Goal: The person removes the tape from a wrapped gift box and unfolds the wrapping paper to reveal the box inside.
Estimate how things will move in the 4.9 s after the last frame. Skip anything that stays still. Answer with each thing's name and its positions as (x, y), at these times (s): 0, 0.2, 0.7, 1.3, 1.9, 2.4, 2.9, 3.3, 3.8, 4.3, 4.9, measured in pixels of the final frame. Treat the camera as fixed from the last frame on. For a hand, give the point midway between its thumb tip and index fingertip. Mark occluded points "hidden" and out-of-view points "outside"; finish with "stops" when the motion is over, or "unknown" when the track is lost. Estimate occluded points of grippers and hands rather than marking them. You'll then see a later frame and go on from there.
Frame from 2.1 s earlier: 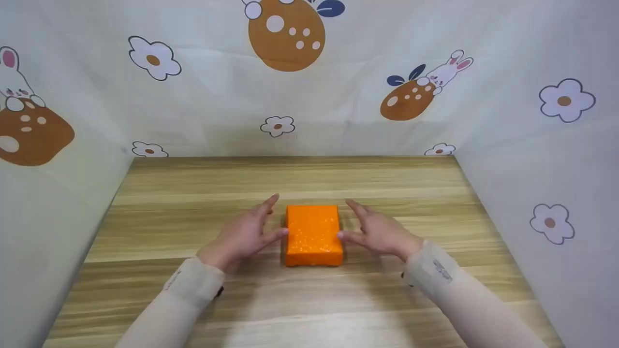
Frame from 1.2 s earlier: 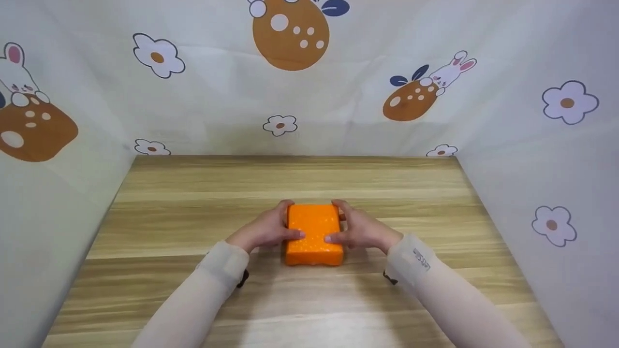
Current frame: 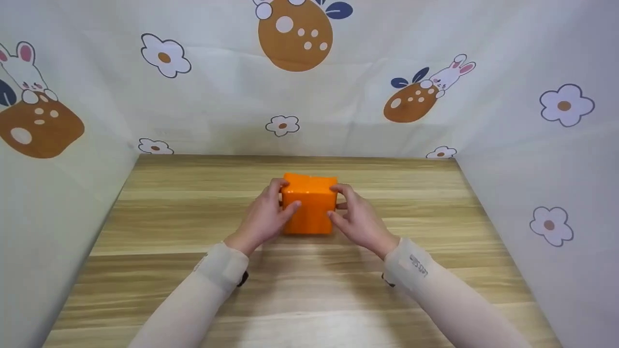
orange gift wrapping paper: (309, 205) (308, 208) (309, 215) (310, 218) (311, 214) (311, 220) (312, 220) (311, 221) stops
left hand: (290, 196) (283, 195) (285, 206) (286, 211) (289, 216) (288, 233) (291, 237) stops
right hand: (325, 203) (329, 204) (328, 203) (325, 207) (326, 217) (326, 230) (327, 233) (326, 229) (316, 236) (317, 239) (311, 232)

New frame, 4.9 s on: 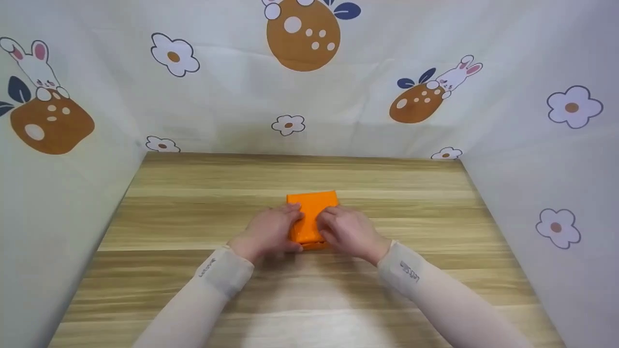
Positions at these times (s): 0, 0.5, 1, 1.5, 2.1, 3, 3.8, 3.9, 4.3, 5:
right hand: (316, 231) (320, 242) (320, 246) (325, 240) (314, 240) (315, 239) (319, 243) (320, 240) (324, 236) (325, 236)

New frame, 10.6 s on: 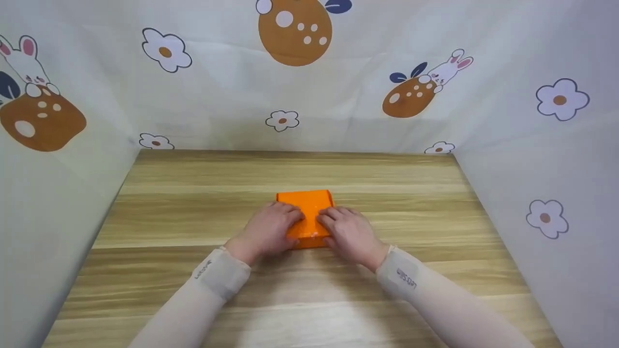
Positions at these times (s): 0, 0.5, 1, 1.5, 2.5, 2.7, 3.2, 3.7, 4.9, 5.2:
left hand: (297, 231) (287, 229) (288, 229) (288, 229) (281, 224) (281, 221) (280, 223) (286, 232) stops
right hand: (316, 230) (316, 230) (317, 228) (318, 227) (311, 232) (307, 239) (305, 238) (314, 231) (311, 227) (304, 228)

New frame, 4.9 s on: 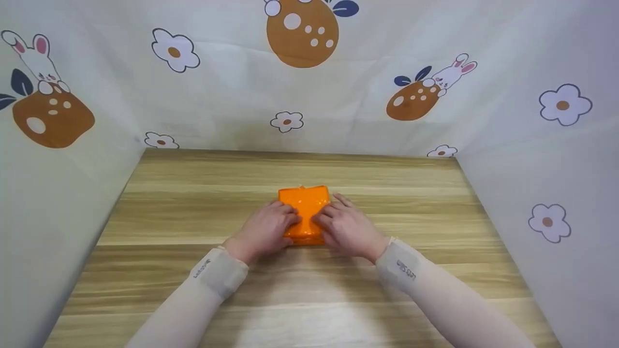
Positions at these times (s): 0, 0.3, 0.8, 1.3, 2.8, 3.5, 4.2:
right hand: (314, 228) (307, 228) (306, 229) (306, 223) (314, 232) (329, 227) (330, 228)

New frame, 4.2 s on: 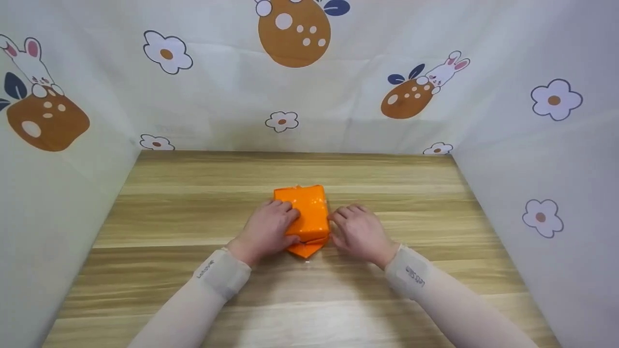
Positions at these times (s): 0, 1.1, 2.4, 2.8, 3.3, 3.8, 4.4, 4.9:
orange gift wrapping paper: (304, 217) (299, 216) (277, 221) (270, 221) stops
left hand: (294, 231) (294, 220) (227, 223) (222, 236) stops
right hand: (326, 227) (323, 226) (323, 227) (322, 227) (320, 228) (294, 231) (278, 236) (278, 240)

